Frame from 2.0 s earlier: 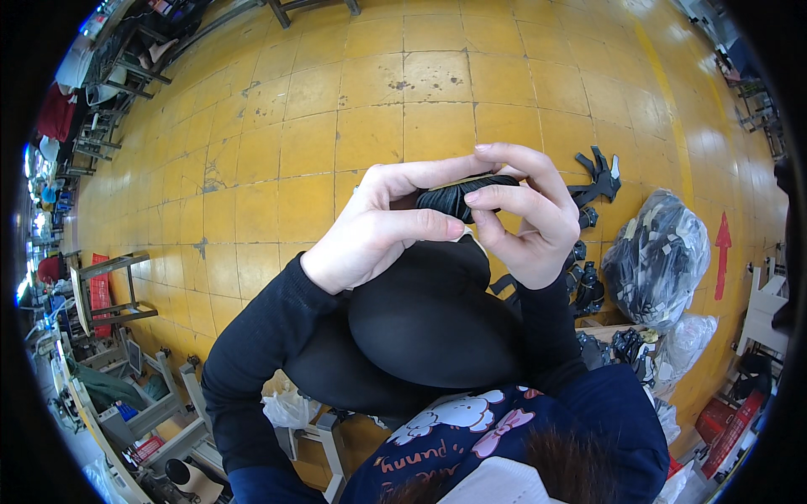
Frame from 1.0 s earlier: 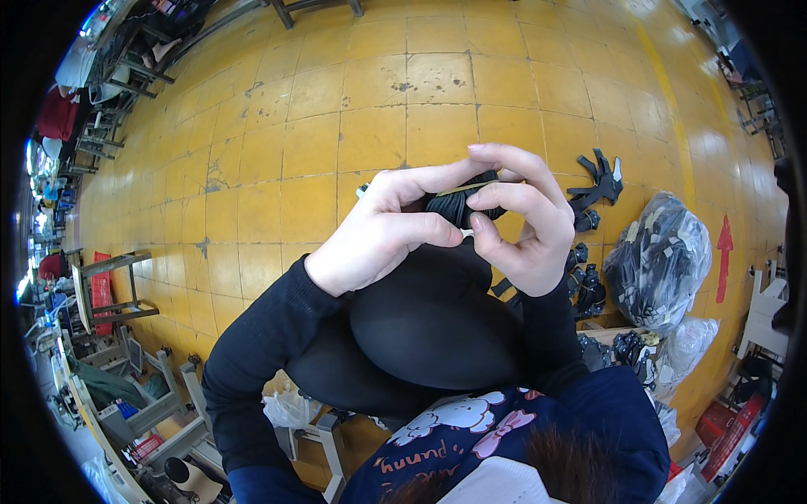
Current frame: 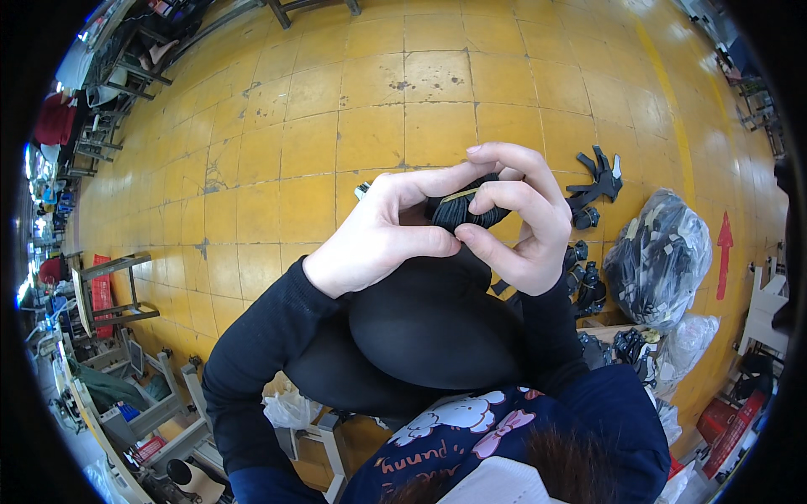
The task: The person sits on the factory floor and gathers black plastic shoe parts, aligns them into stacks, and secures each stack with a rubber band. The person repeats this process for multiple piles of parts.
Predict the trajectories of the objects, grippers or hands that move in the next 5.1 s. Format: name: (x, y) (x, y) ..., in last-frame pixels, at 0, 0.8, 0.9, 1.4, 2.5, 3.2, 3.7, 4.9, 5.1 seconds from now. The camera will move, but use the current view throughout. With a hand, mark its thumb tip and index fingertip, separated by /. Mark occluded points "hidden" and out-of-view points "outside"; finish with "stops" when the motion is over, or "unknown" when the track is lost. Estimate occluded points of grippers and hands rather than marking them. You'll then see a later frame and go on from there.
small rubber-banded stack of black parts: (464, 205) (465, 202) (465, 202) (468, 203) (478, 205) (478, 201) (466, 199) (394, 202) (383, 191)
large bundle of black and white shoe parts: (362, 190) (362, 190) (362, 190) (362, 190) (362, 190) (362, 190) (362, 190) (381, 214) (380, 215)
left hand: (445, 251)/(486, 170) (447, 244)/(484, 166) (449, 246)/(484, 165) (446, 248)/(483, 167) (443, 256)/(485, 174) (441, 254)/(483, 174) (472, 227)/(472, 131) (381, 215)/(376, 211) (381, 214)/(378, 211)
right hand: (460, 228)/(478, 206) (476, 221)/(480, 209) (473, 226)/(482, 211) (477, 222)/(483, 210) (474, 227)/(481, 216) (475, 221)/(468, 216) (468, 212)/(474, 166) (398, 193)/(395, 189) (389, 179)/(382, 179)

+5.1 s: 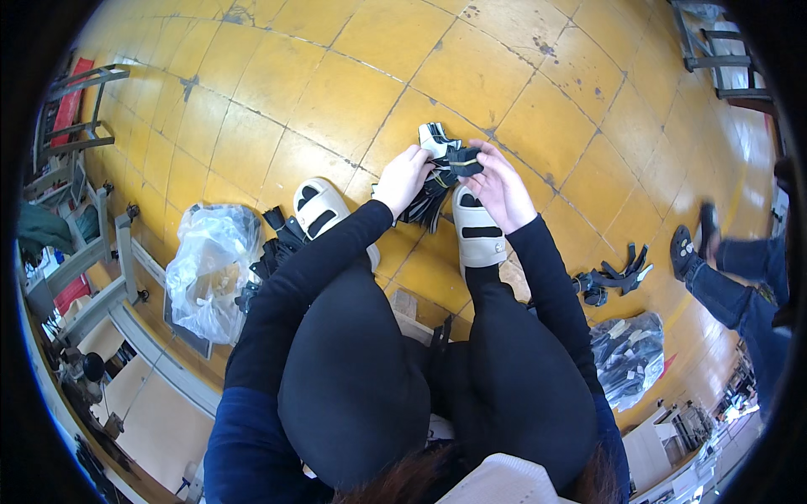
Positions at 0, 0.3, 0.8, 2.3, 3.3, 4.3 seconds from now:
small rubber-banded stack of black parts: (464, 161) (469, 138) (493, 149) (442, 174) (437, 177) (447, 179)
left hand: (432, 167)/(430, 161) (428, 148)/(426, 145) (431, 170)/(435, 175) (425, 206)/(429, 172) (436, 194)/(423, 174) (445, 189)/(432, 174)
right hand: (483, 156)/(470, 144) (486, 134)/(468, 122) (507, 146)/(493, 131) (459, 179)/(459, 163) (459, 175)/(463, 172) (445, 203)/(447, 194)

